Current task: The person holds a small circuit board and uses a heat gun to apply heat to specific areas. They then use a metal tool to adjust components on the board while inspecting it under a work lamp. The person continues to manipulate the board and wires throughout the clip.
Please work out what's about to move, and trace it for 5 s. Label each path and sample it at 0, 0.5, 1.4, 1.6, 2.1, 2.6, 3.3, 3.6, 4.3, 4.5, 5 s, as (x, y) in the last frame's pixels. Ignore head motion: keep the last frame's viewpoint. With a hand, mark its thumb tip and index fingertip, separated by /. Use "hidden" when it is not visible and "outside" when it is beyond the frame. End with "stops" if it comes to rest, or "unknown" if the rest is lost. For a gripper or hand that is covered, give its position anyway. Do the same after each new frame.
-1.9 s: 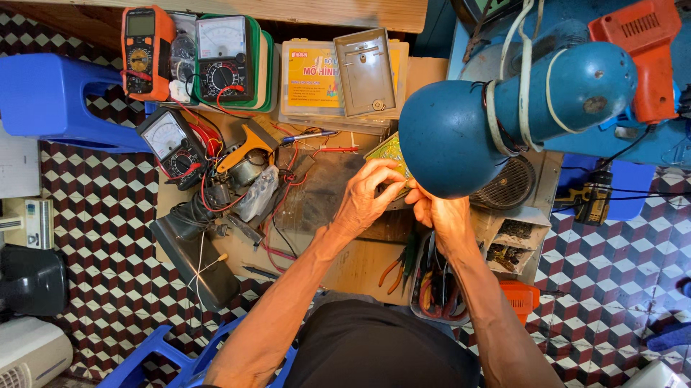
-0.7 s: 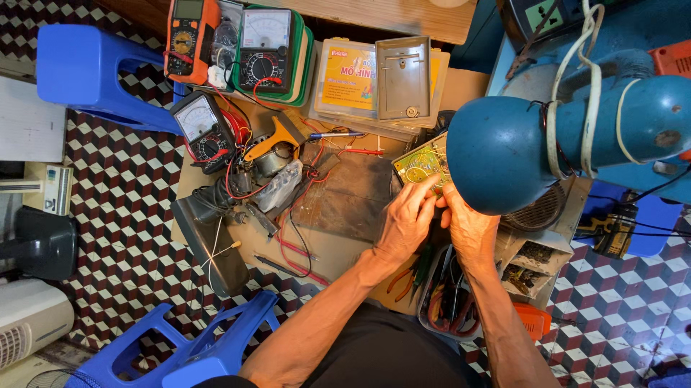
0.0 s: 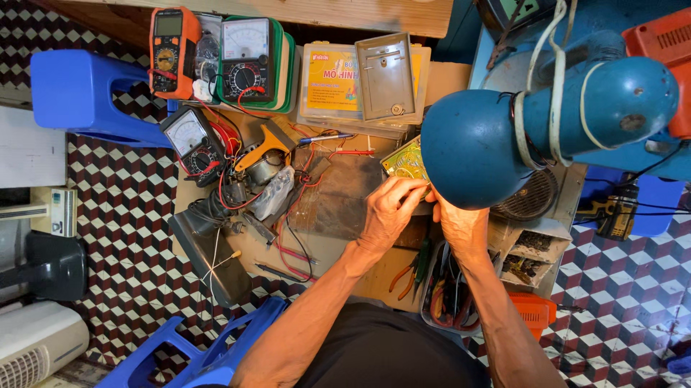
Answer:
opened multimeter with yellow circuit board: (410, 161) (403, 162) (405, 164) (406, 163) (410, 163) (412, 162) (415, 163) (419, 162) (424, 161) stops
right hand: (435, 182)/(435, 182) (442, 191)/(432, 194) (433, 189)/(436, 186) (433, 188)/(435, 182) (430, 188)/(431, 193) (434, 192)/(433, 198) (439, 192)/(433, 198) (439, 192)/(435, 203) (442, 192)/(436, 196) (442, 192)/(437, 196) (461, 187)/(446, 201)

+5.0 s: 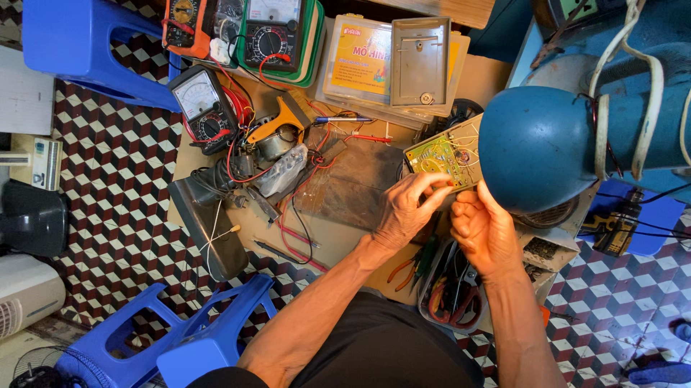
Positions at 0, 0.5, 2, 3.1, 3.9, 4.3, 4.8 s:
opened multimeter with yellow circuit board: (450, 155) (451, 159) (456, 199) stops
left hand: (447, 192)/(444, 173) (411, 147)/(412, 136) (424, 209)/(422, 195) (425, 210)/(419, 203) (424, 217)/(424, 204) stops
right hand: (482, 188)/(464, 199) (480, 178)/(475, 177) (505, 188)/(495, 199) (503, 189)/(490, 194) stops

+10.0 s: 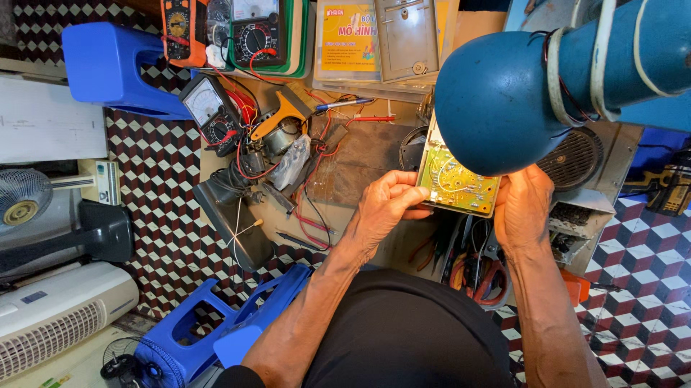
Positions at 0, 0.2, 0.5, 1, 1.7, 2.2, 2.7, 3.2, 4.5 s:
opened multimeter with yellow circuit board: (460, 171) (460, 171) (461, 171) (460, 171) (458, 171) (459, 174) (452, 165) (433, 138) (430, 135)
left hand: (422, 188)/(425, 180) (422, 188)/(424, 180) (425, 187)/(424, 180) (425, 187)/(423, 180) (425, 188)/(422, 181) (427, 185)/(428, 177) (414, 181)/(428, 166) (412, 178)/(414, 156) (418, 144)/(413, 120)
right hand: (509, 152)/(495, 147) (512, 152)/(496, 147) (510, 155)/(495, 148) (509, 154)/(494, 148) (510, 155)/(495, 151) (511, 157)/(502, 166) (509, 158)/(505, 166) (451, 173)/(453, 146) (454, 182)/(447, 143)

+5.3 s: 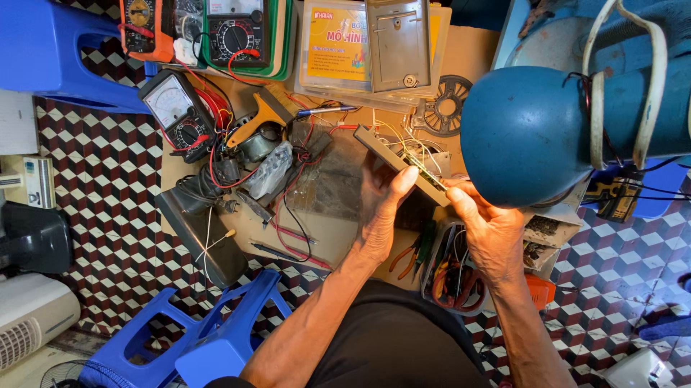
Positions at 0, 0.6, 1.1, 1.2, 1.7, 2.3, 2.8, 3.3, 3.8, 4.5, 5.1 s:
opened multimeter with yellow circuit board: (404, 165) (405, 168) (397, 170) (393, 171) (391, 166) (394, 183) (390, 200) (384, 213) (382, 209) stops
left hand: (410, 175)/(389, 142) (410, 178)/(384, 143) (394, 177)/(398, 149) (385, 176)/(400, 155) (357, 159)/(403, 153) (354, 175)/(416, 175) (355, 185)/(411, 190) (350, 196)/(406, 198) (358, 188)/(404, 190) (373, 185)/(405, 195) (361, 178)/(404, 186)
right hand: (456, 195)/(449, 184) (457, 194)/(452, 187) (440, 205)/(447, 183) (428, 211)/(442, 185) (415, 222)/(430, 202) (405, 231)/(421, 218) (399, 250)/(414, 241) (392, 261)/(406, 253) (391, 255)/(397, 243) (393, 247)/(398, 241) (399, 255)/(415, 243)

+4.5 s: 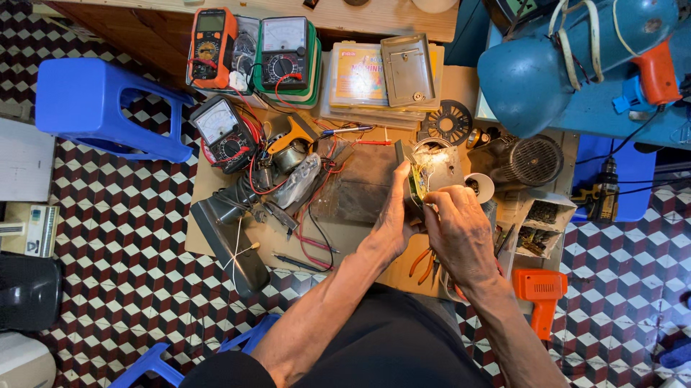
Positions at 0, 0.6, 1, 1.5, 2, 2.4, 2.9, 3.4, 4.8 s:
left hand: (400, 166)/(425, 180) (389, 163)/(424, 173) (376, 164)/(424, 172) (375, 156)/(425, 160) (389, 170)/(428, 176) (385, 169)/(427, 178) (377, 167)/(426, 174) (372, 166)/(423, 168) (373, 163)/(418, 163)
right hand: (425, 208)/(430, 200) (432, 211)/(445, 197) (435, 215)/(443, 201) (451, 208)/(447, 206) (439, 203)/(432, 213) (437, 206)/(433, 218) (436, 207)/(432, 219) (431, 208)/(425, 219) (433, 203)/(430, 216)

